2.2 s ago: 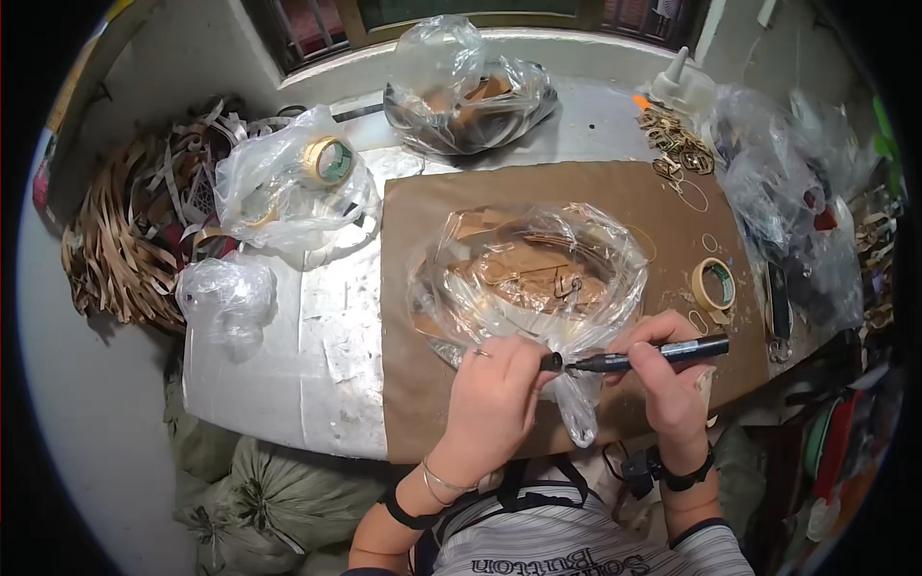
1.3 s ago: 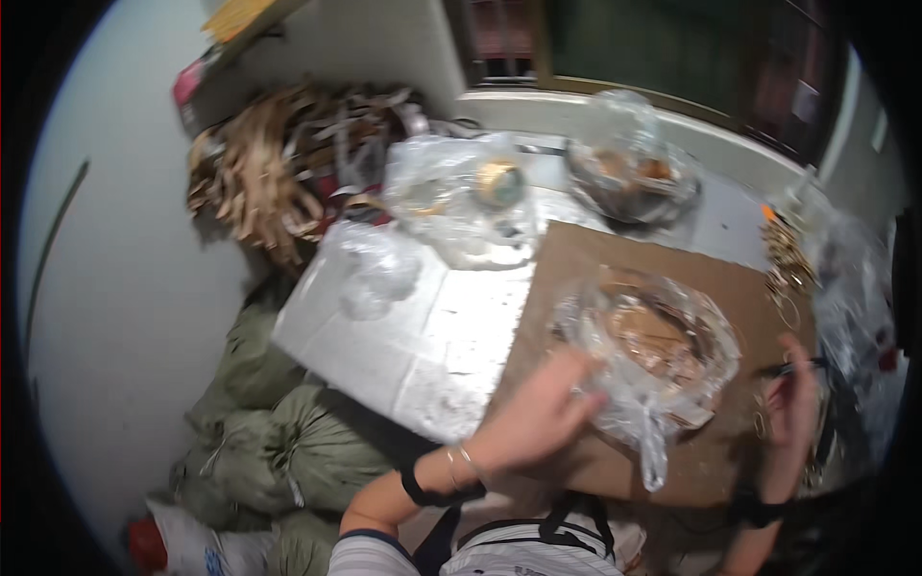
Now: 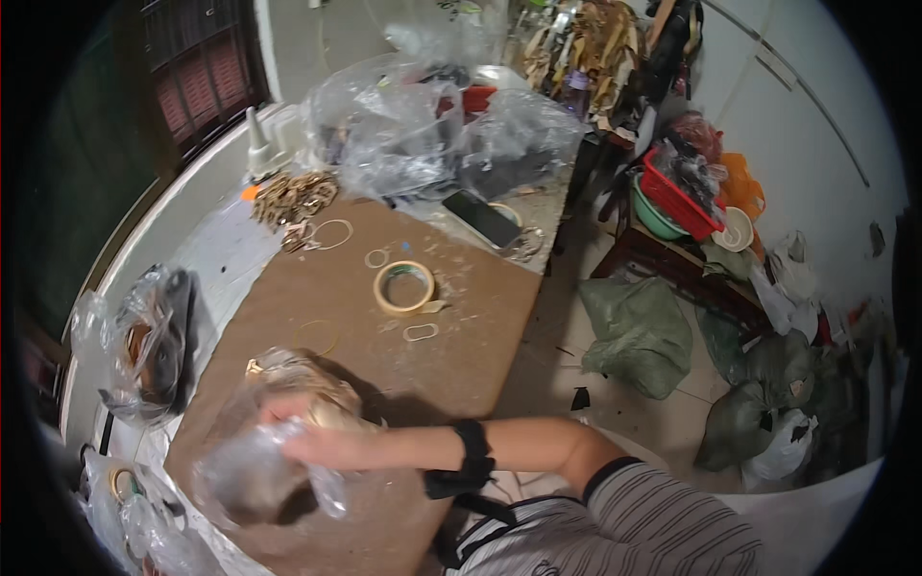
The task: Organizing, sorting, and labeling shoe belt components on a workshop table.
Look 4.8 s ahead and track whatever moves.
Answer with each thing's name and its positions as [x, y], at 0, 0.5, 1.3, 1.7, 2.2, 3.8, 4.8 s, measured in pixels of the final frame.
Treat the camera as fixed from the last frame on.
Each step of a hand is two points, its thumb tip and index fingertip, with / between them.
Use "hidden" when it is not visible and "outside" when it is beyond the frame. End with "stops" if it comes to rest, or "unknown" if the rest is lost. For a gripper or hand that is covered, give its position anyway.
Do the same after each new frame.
clear bag of tan straps: [281, 439] [703, 322] [747, 450] [711, 400] [681, 356] hidden hidden
green woven sack: [637, 334] [637, 334] [637, 334] [637, 334] [680, 308] [677, 300] [692, 325]
left hand: [299, 539]/[295, 534] outside [670, 357]/[667, 353] [625, 372]/[620, 368] [652, 345]/[645, 340] [654, 345]/[649, 343] [675, 268]/[667, 279]
right hand: [302, 441]/[284, 424] [748, 350]/[741, 317] [759, 454]/[763, 445] [720, 431]/[723, 426] [692, 390]/[691, 386] [674, 321]/[669, 317] [709, 301]/[711, 295]

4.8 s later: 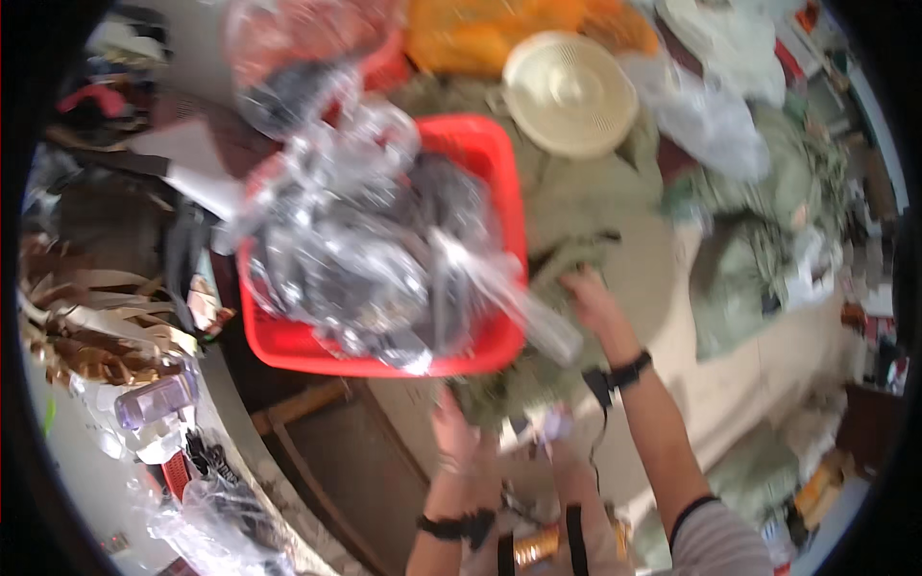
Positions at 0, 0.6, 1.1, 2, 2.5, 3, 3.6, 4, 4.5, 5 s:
green woven sack: [555, 338] [534, 342] stops
red plastic basket: [382, 252] [382, 252] [382, 252] [382, 252] [382, 252] [382, 252] [389, 285] [436, 470] outside outside
clear bag of black straps: [372, 252] [372, 252] [372, 252] [372, 252] [372, 252] [372, 252] [370, 278] [414, 479] outside outside
left hand: [450, 387]/[456, 379] [535, 431]/[520, 417] unknown
right hand: [558, 290]/[557, 265] [542, 395]/[536, 387] [680, 447]/[674, 436] [661, 527]/[656, 521] [718, 427]/[709, 415] [581, 309]/[578, 287] [558, 280]/[562, 245] [614, 400]/[609, 362] [609, 494]/[591, 478] outside

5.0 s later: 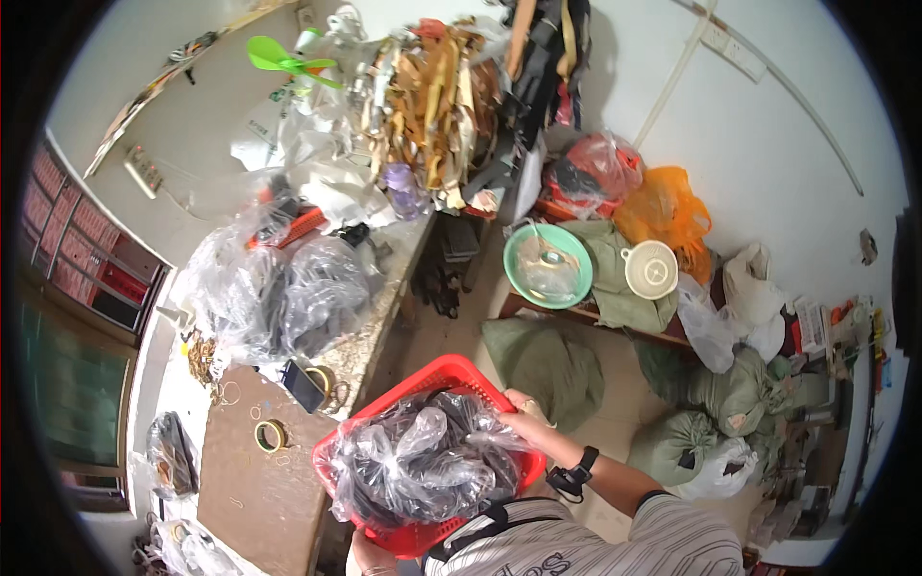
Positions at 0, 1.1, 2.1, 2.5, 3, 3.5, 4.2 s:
red plastic basket: [429, 456] [350, 524] [283, 525] [284, 526] [262, 523] stops
clear bag of black straps: [426, 458] [346, 527] [277, 526] [278, 528] [253, 525] [243, 529] [243, 529]
clear bag of brown and black straps: [170, 455] [170, 455] [170, 455] [170, 455] [170, 455] [172, 457] [134, 470]
left hand: [362, 527]/[370, 522] outside outside outside outside [223, 565]/[217, 566] [151, 521]/[152, 519]
right hand: [497, 416]/[493, 404] [372, 469]/[370, 457] [292, 483]/[292, 473] [301, 474]/[315, 471] [266, 467]/[279, 461] [181, 449]/[169, 441] [128, 422]/[130, 421]

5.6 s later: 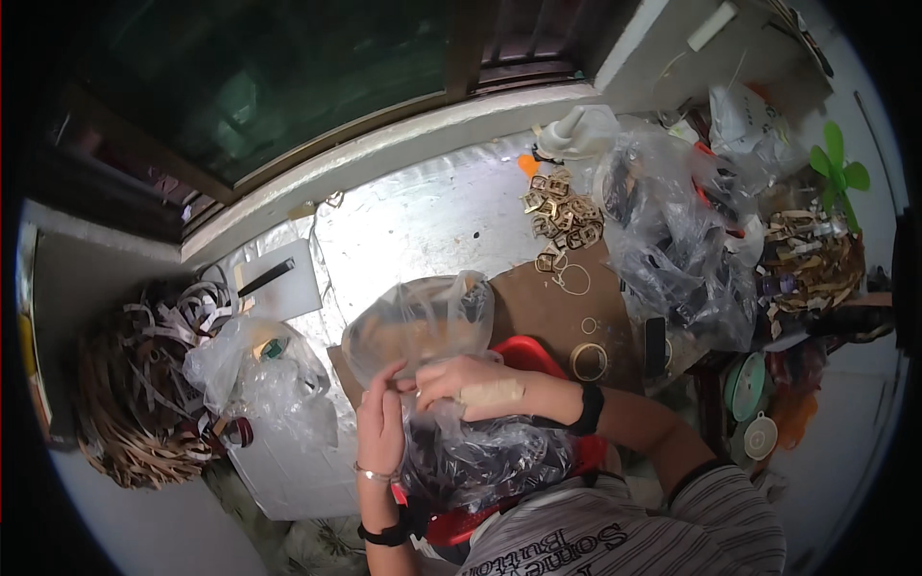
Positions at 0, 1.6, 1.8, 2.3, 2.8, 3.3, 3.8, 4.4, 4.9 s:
clear bag of brown and black straps: [421, 328] [587, 374] [623, 421] [723, 362] [757, 308] [705, 276] [699, 299] [690, 272] [690, 272]
large clear bag of dark straps: [677, 252] [677, 252] [677, 252] [677, 252] [676, 284] [677, 298] [680, 298] [684, 282] [680, 290]
large empty clear plastic bag: [655, 173] [655, 173] [655, 173] [655, 173] [655, 173] [655, 173] [655, 173] [695, 131] [667, 147]
left hand: [394, 385]/[398, 367] [561, 409]/[547, 387] [624, 423]/[619, 404] [698, 307]/[693, 282] [700, 385]/[707, 368] [694, 408]/[696, 402] [696, 383]/[697, 377] [698, 372]/[703, 358] [706, 381]/[712, 369]
right hand: [433, 412]/[424, 406] [631, 387]/[612, 388] [655, 420]/[633, 427] [733, 406]/[721, 388] [765, 367]/[766, 350] [735, 270]/[729, 259] [726, 298]/[728, 291] [740, 142]/[740, 134] [678, 225]/[672, 213]

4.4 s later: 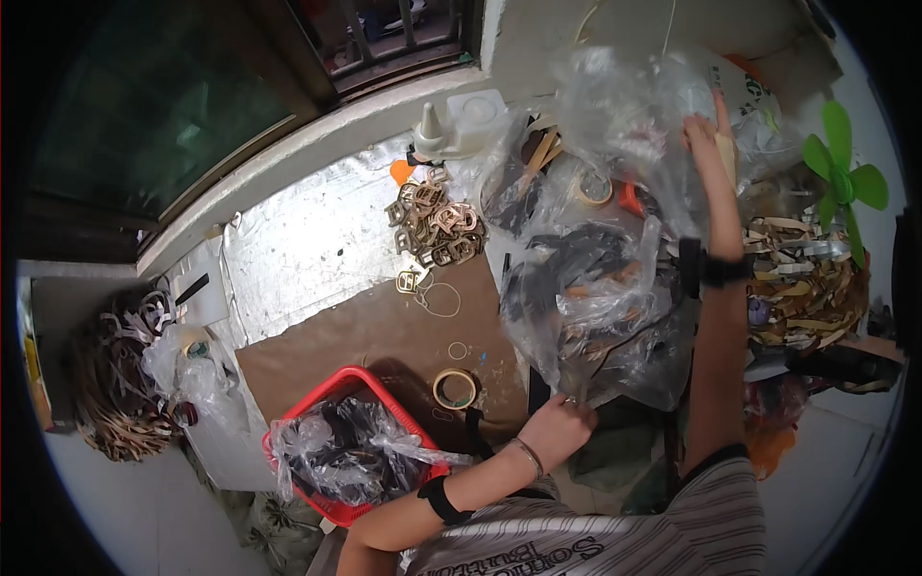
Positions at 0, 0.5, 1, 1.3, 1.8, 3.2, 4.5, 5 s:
red plastic basket: [356, 446] [356, 446] [356, 446] [354, 446] [367, 436] [338, 469] [557, 484] [543, 506]
clear bag of black straps: [350, 452] [350, 452] [350, 452] [341, 455] [352, 441] [319, 316] stops
large clear bag of dark straps: [594, 310] [601, 313] [600, 291] stops
large empty clear plastic bag: [627, 112] [592, 134] stops
left hand: [571, 433]/[585, 416] [579, 446]/[595, 432] [440, 456]/[439, 431] [323, 502]/[324, 497] [318, 481]/[327, 486] [254, 502]/[260, 485] [472, 519]/[475, 505] [499, 508]/[508, 494]
right hand: [687, 126]/[688, 115] [602, 235]/[597, 219] [615, 389]/[595, 375] [454, 430]/[454, 407] [448, 416]/[448, 401] [429, 500]/[418, 466] [551, 550]/[555, 540] [534, 545]/[534, 538]

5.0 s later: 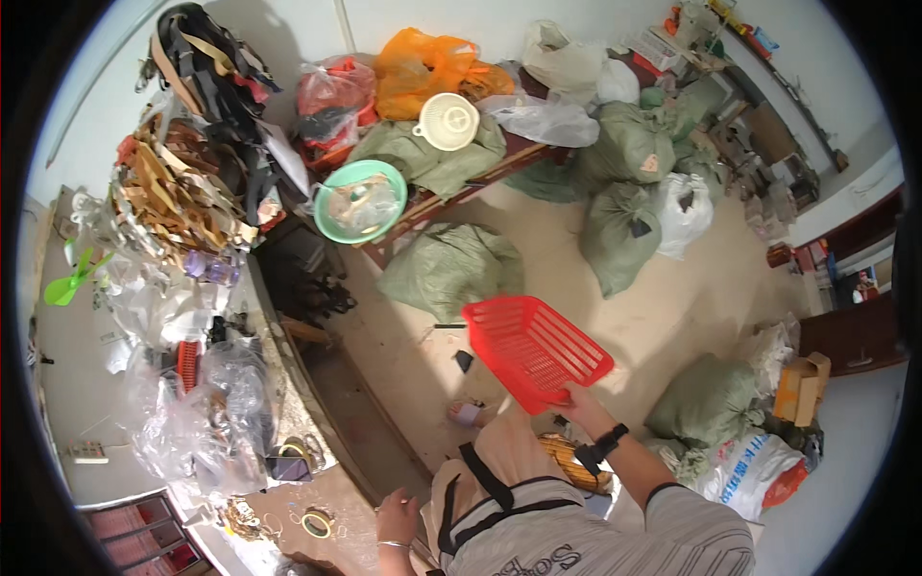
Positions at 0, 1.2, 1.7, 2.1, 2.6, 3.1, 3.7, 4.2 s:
red plastic basket: [536, 351] [575, 118] [524, 85] [524, 85] [524, 85] [524, 85] [524, 85] hidden
chair with gray mesh back: outside outside [602, 572] [586, 565] [570, 558] [528, 563] [512, 565] [501, 564]
left hand: [413, 501]/[402, 490] [423, 511]/[416, 508] outside/[506, 575] [556, 546]/[552, 548] [618, 559]/[623, 554] [560, 562]/[564, 563] [518, 559]/[507, 563] [543, 546]/[545, 546]
right hand: [560, 384]/[555, 379] [581, 165]/[579, 161] [591, 401]/[588, 399] [599, 427]/[595, 386] [700, 404]/[689, 393] [599, 435]/[592, 435] [555, 439]/[539, 415] [421, 531]/[406, 510]

